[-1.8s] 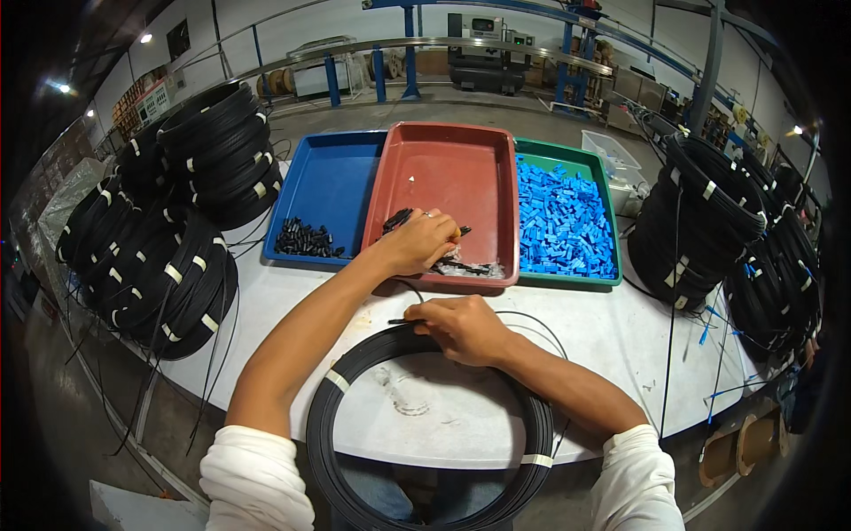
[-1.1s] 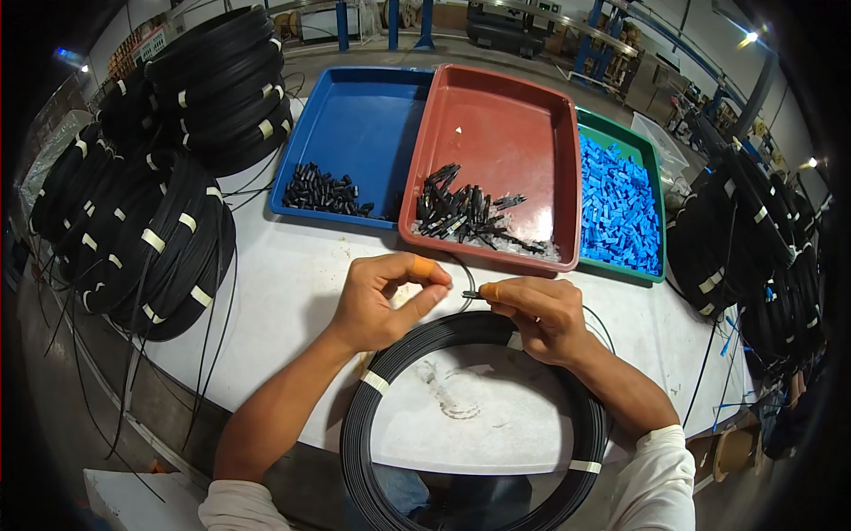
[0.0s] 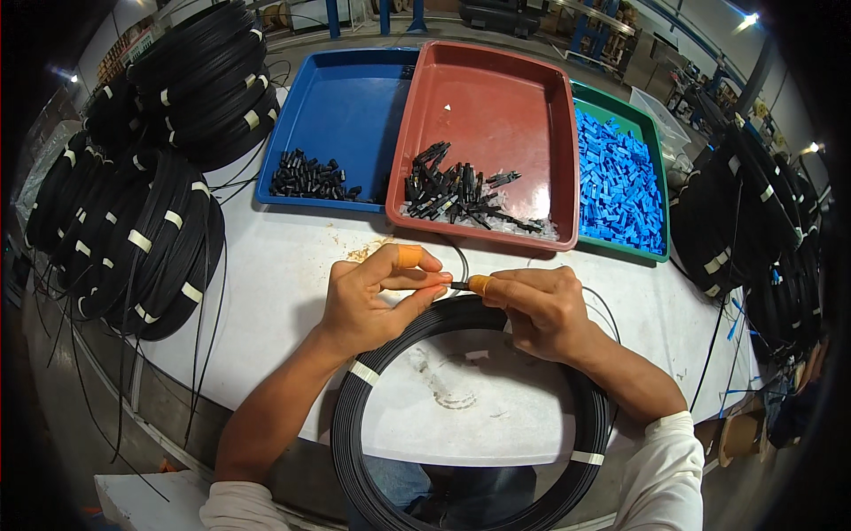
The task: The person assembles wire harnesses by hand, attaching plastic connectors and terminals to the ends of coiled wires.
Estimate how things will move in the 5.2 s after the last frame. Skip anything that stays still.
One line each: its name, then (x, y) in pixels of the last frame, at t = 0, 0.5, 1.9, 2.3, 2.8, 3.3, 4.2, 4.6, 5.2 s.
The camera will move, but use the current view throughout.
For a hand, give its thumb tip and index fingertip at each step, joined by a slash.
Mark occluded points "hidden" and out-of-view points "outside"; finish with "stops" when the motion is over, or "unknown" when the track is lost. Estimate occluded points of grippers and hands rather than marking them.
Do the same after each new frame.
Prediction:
coil of black wire with white tape: (468, 417) (472, 418) (472, 422) (472, 421) (472, 422) (478, 425) (476, 424) (485, 416) (479, 404)
black connector body: (448, 284) (456, 286) (475, 293) (473, 289) (475, 295) (467, 290) (434, 288) (441, 272) (423, 286)
left hand: (432, 289)/(426, 266) (440, 291)/(434, 262) (464, 301)/(466, 299) (458, 286)/(462, 282) (452, 288)/(465, 291) (454, 290)/(466, 275) (417, 286)/(433, 252) (439, 298)/(413, 220) (580, 206)/(584, 197)
right hand: (505, 304)/(477, 282) (494, 296)/(480, 267) (495, 302)/(493, 299) (492, 296)/(489, 287) (492, 307)/(493, 304) (468, 305)/(479, 291) (491, 310)/(450, 288) (462, 292)/(458, 258) (453, 306)/(444, 286)

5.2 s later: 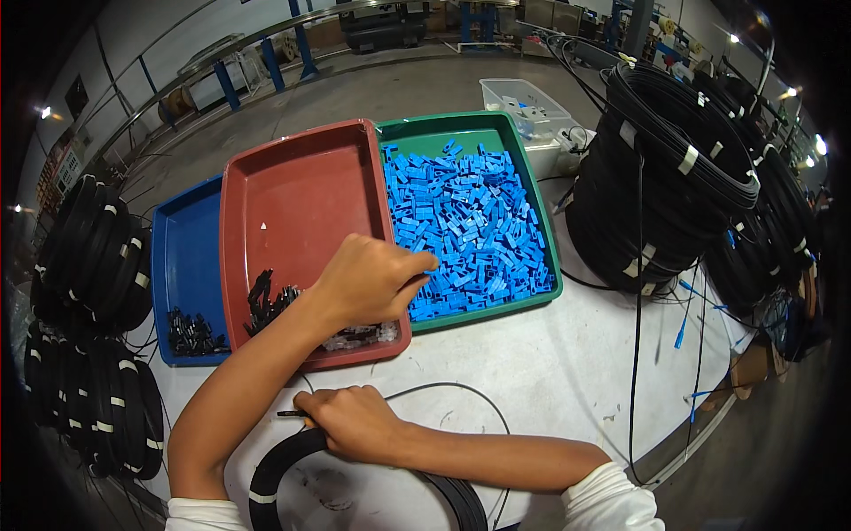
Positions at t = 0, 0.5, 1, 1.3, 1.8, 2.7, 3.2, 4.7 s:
coil of black wire with white tape: (366, 499) (376, 491) (369, 508) (370, 511) (372, 510) (342, 529) (344, 527) (351, 521)
black connector body: (289, 414) (295, 408) (301, 402) (305, 399) (309, 396) (289, 434) (294, 436) (296, 411)
blue connector housing: hidden hidden (441, 213) (267, 339) (265, 405) (279, 432) (282, 433) (275, 412)
left hand: (419, 285)/(422, 272) (473, 262)/(483, 246) (443, 242)/(444, 224) (280, 351)/(269, 334) (284, 417)/(256, 408) (295, 445)/(283, 427) (298, 448)/(290, 429) (282, 422)/(257, 405)
right hand: (320, 423)/(309, 407) (333, 423)/(310, 400) (343, 412)/(322, 396) (330, 402)/(313, 390) (337, 400)/(316, 392) (344, 446)/(288, 442) (348, 444)/(298, 445) (321, 413)/(308, 407)

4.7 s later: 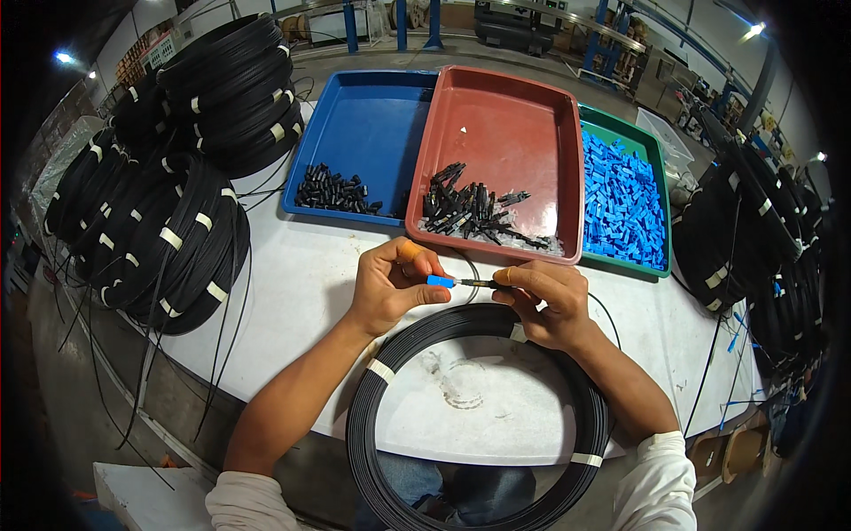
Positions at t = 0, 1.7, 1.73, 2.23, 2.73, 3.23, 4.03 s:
black connector body: (473, 283) (483, 287) (484, 287) (481, 300) (482, 306) (476, 296) (476, 295)
blue connector housing: (440, 281) (461, 286) (460, 285) (461, 303) (464, 308) (458, 297) (455, 297)
left hand: (444, 295)/(420, 270) (462, 305)/(457, 267) (460, 305)/(456, 270) (462, 314)/(457, 260) (468, 317)/(465, 265) (463, 307)/(454, 255) (462, 307)/(458, 272)
right hand: (497, 292)/(499, 278) (497, 292)/(497, 282) (498, 292)/(498, 283) (502, 296)/(513, 301) (499, 310)/(502, 308) (497, 295)/(500, 291) (501, 296)/(499, 288)

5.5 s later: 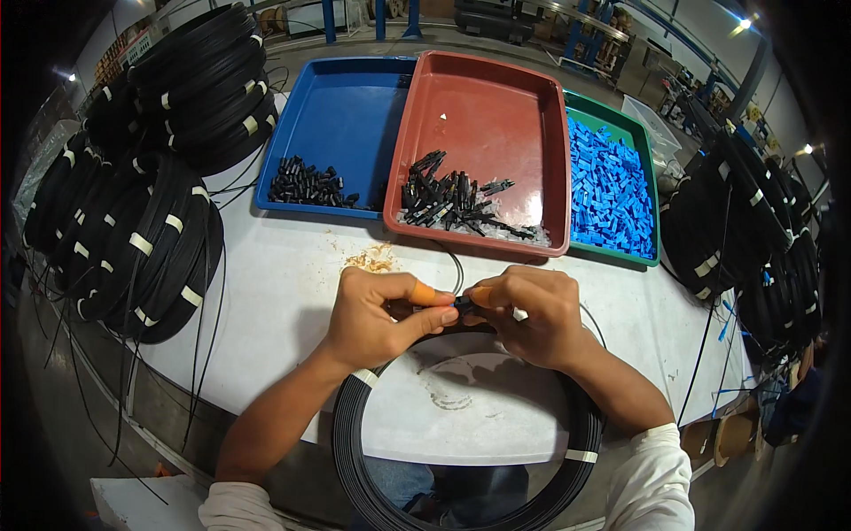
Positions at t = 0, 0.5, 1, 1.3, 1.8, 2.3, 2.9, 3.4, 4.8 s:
coil of black wire with white tape: (467, 425) (466, 428) (465, 429) (465, 426) (467, 428) (465, 427) (467, 419) (471, 423) (502, 455)
black connector body: (460, 304) (471, 308) (461, 305) (466, 308) (462, 308) (459, 304) (443, 282) hidden (511, 330)
left hand: (448, 316)/(447, 306) (456, 312)/(454, 311) (451, 311)/(445, 304) (442, 315)/(440, 321) (442, 312)/(445, 309) (441, 308)/(439, 305) (436, 288)/(433, 277) (418, 243)/(439, 267) (394, 479)/(343, 403)
right hand: (484, 313)/(484, 303) (491, 314)/(492, 307) (488, 310)/(486, 305) (484, 326)/(487, 320) (488, 318)/(487, 314) (488, 308)/(482, 307) (474, 412)/(459, 355) (450, 513)/(431, 486) (593, 498)/(576, 478)

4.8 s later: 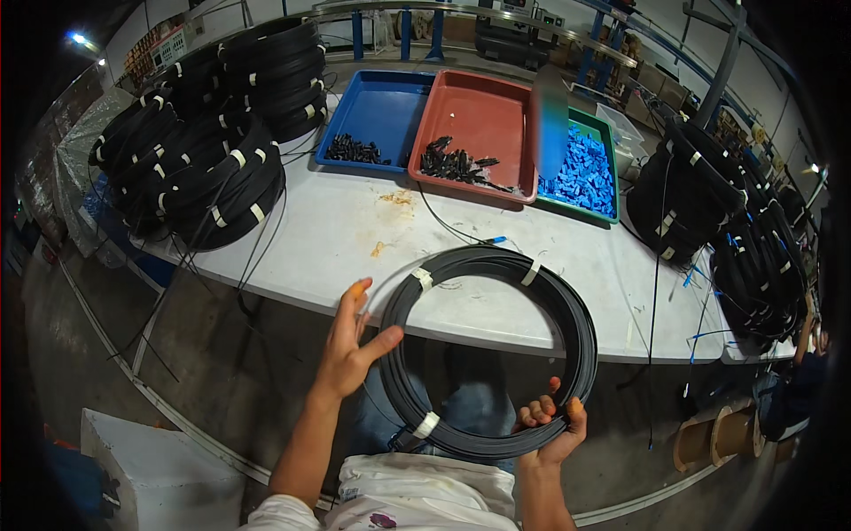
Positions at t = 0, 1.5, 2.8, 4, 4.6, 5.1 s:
coil of black wire with white tape: (488, 352) (465, 330) (453, 324) (441, 290) (444, 297) (448, 300)
black connector body: (491, 240) hidden hidden (512, 226) stops
blue connector housing: (500, 239) hidden hidden (532, 235) stops
left hand: (399, 330)/(367, 281) (422, 266)/(422, 215) (417, 256)/(411, 233) (373, 162)/(382, 162) stops
right hand: (573, 402)/(554, 381) (428, 222)/(430, 214) (406, 215)/(395, 198) (410, 234)/(387, 216) stops

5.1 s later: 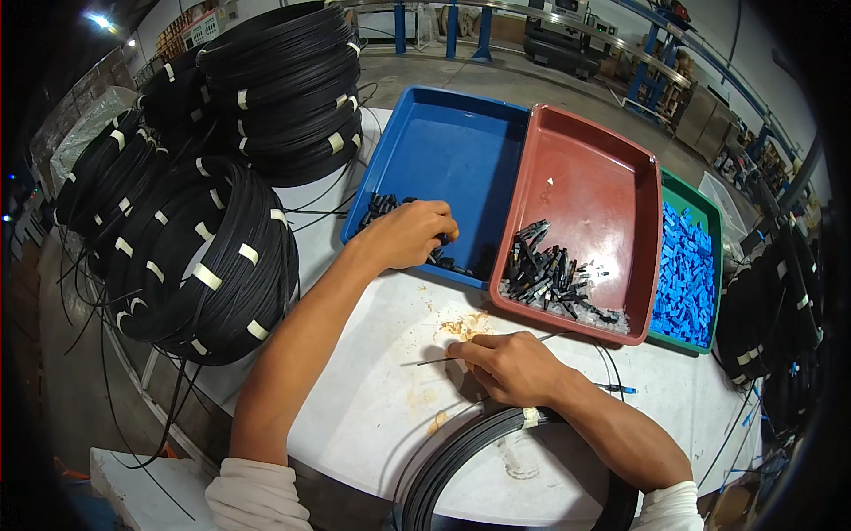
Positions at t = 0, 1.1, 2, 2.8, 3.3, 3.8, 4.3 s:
coil of black wire with white tape: (519, 487) (514, 489) (529, 504) stops
small black connector boot: (443, 239) (417, 208) (558, 327) (544, 349) (545, 353) (559, 361) (562, 369)
left hand: (434, 241)/(449, 237) (422, 223)/(421, 211) (551, 333)/(555, 313) (535, 357)/(540, 339) (534, 361)/(542, 348) (544, 362)/(539, 342) (528, 349)/(516, 299)
right hand: (475, 374)/(455, 351) (492, 335)/(469, 319) (606, 358)/(600, 334) (584, 368)/(585, 354) (585, 373)/(588, 356) (573, 370)/(586, 360) (587, 354)/(593, 347)

